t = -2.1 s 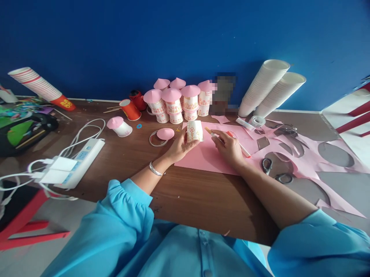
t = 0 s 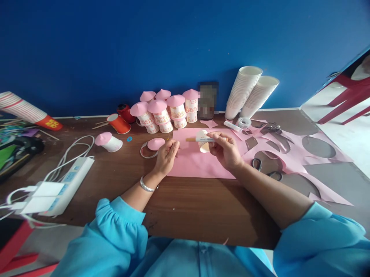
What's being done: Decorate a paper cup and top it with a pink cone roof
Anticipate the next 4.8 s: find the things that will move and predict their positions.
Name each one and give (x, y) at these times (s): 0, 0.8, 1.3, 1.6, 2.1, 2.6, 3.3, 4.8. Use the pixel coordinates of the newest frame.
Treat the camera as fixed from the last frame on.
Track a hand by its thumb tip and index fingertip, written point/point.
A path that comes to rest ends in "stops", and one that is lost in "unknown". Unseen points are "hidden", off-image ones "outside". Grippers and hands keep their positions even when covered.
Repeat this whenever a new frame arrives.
white paper cup with flower drawings: (203, 142) (203, 142) (203, 142) (203, 142) (201, 140) (203, 138) (204, 149) (201, 145)
white marker with orange end: (206, 140) (205, 142) (204, 141) (206, 138) (205, 140) (205, 140) (209, 137) (210, 131)
orange marker cap: (190, 139) (190, 143) (191, 142) (193, 138) (191, 141) (191, 140) (194, 137) (183, 146)
right hand: (212, 135)/(209, 138) (212, 135)/(209, 140) (212, 134)/(208, 138) (215, 132)/(211, 135) (213, 133)/(209, 139) (213, 133)/(209, 139) (215, 131)/(212, 135) (197, 154)/(203, 131)

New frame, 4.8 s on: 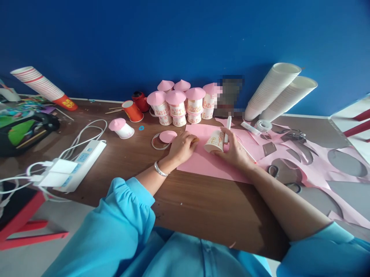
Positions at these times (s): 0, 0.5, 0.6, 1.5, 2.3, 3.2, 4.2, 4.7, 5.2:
white paper cup with flower drawings: (215, 142) (216, 140) (216, 141) (205, 141) (205, 143) (207, 144) (209, 148) (213, 154) (207, 146)
white marker with orange end: (228, 129) (231, 128) (233, 129) (240, 127) (230, 130) (224, 132) (231, 129) (228, 130) (232, 133)
left hand: (196, 142)/(197, 142) (194, 141)/(196, 133) (199, 141)/(198, 131) (206, 152)/(210, 138) (216, 159)/(208, 134) (219, 162)/(209, 132) (218, 167)/(211, 133) (218, 177)/(220, 141) (213, 162)/(211, 133)
right hand: (210, 151)/(219, 129) (210, 151)/(223, 126) (209, 153)/(225, 127) (220, 145)/(232, 126) (215, 147)/(219, 132) (210, 155)/(215, 133) (226, 135)/(222, 131) (222, 135)/(219, 129) (228, 132)/(227, 135)

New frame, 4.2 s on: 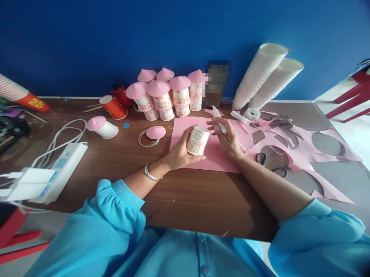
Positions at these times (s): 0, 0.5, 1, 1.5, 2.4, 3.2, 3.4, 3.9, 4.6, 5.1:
white paper cup with flower drawings: (198, 142) (202, 148) (195, 139) (195, 139) (195, 138) (192, 134) (192, 134) (193, 137) (191, 134) (195, 137)
white marker with orange end: (219, 120) (217, 122) (221, 124) (221, 124) (220, 127) (225, 127) (216, 133) (213, 136) (241, 130) (230, 134)
left hand: (207, 161)/(200, 126) (208, 171)/(209, 134) (202, 156)/(199, 126) (203, 156)/(199, 124) (205, 155)/(197, 126) (198, 148)/(196, 126) (197, 147)/(197, 127) (202, 154)/(199, 131) (202, 148)/(196, 130) (204, 153)/(198, 130)
right hand: (214, 126)/(211, 123) (211, 127)/(207, 121) (216, 124)/(216, 127) (232, 115)/(224, 121) (227, 118)/(221, 124) (209, 138)/(215, 117) (196, 154)/(206, 121) (196, 152)/(200, 127) (228, 128)/(218, 117) (219, 128)/(216, 121)

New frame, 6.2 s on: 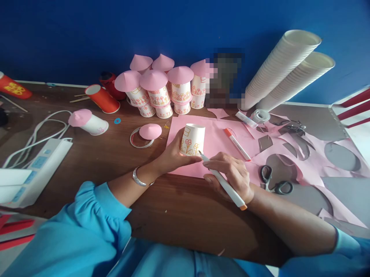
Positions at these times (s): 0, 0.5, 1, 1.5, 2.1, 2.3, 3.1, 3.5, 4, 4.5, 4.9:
white paper cup with flower drawings: (193, 140) (192, 138) (194, 140) (194, 139) (194, 139) (194, 139) (194, 141) (198, 143) (195, 147) (199, 158) (199, 158)
white marker with orange end: (224, 183) (231, 182) (227, 181) (225, 180) (224, 180) (223, 179) (223, 167) (221, 153) (229, 153) (231, 148) (237, 147)
left hand: (203, 159)/(196, 132) (197, 156)/(198, 137) (198, 159)/(200, 137) (200, 159)/(200, 137) (201, 159)/(199, 136) (201, 159)/(199, 136) (206, 161)/(197, 137) (199, 158)/(197, 136) (202, 160)/(193, 129) (182, 136)/(182, 126) (181, 131)/(180, 131)
right hand: (205, 174)/(203, 166) (207, 173)/(205, 168) (208, 166)/(205, 164) (206, 166)/(204, 164) (205, 166)/(203, 163) (204, 171)/(203, 162) (209, 166)/(210, 146) (205, 156)/(211, 135) (214, 148)/(214, 133) (218, 142)/(219, 136) (227, 141)/(223, 138)

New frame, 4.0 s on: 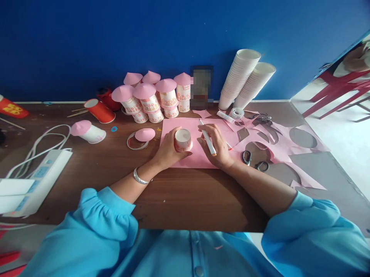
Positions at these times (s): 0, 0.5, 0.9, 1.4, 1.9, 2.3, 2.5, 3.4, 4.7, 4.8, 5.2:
white marker with orange end: (208, 140) (210, 137) (212, 133) (211, 137) (205, 139) (205, 142) (204, 139) (218, 128) stops
orange marker cap: hidden (168, 125) (167, 129) (181, 137) (182, 142) (182, 143) (181, 141) (208, 124) stops
white marker with red end: (227, 142) (227, 142) (227, 142) (227, 142) (227, 142) (227, 142) (227, 142) (227, 142) (199, 130) (195, 131) (208, 127)
left hand: (192, 154)/(182, 128) (173, 135)/(172, 127) (172, 131)/(171, 131) (185, 141)/(181, 137) (184, 145)/(183, 144) (185, 146)/(183, 145) (184, 145)/(182, 142) (177, 141)/(173, 134) (182, 157)/(180, 130) (188, 153)/(185, 130) (197, 150)/(190, 128)
right hand: (198, 140)/(197, 128) (201, 134)/(203, 130) (205, 131)/(204, 131) (203, 135)/(203, 138) (199, 137)/(199, 144) (198, 139)/(197, 146) (204, 142)/(201, 135) (221, 138)/(220, 140) (192, 146)/(192, 131) (188, 148)/(191, 132) (196, 136)/(200, 125)

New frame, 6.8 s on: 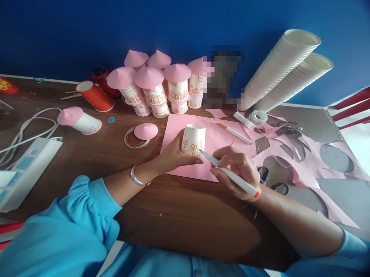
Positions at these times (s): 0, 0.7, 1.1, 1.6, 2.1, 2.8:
left hand: (207, 162)/(198, 134) (207, 161)/(197, 135) (208, 161)/(197, 134) (208, 161)/(198, 133) (209, 161)/(197, 133) (203, 156)/(196, 133)
right hand: (213, 169)/(217, 167) (210, 163)/(211, 163) (209, 162)/(210, 162) (210, 161)/(209, 160) (210, 161)/(208, 159) (210, 160)/(211, 159)

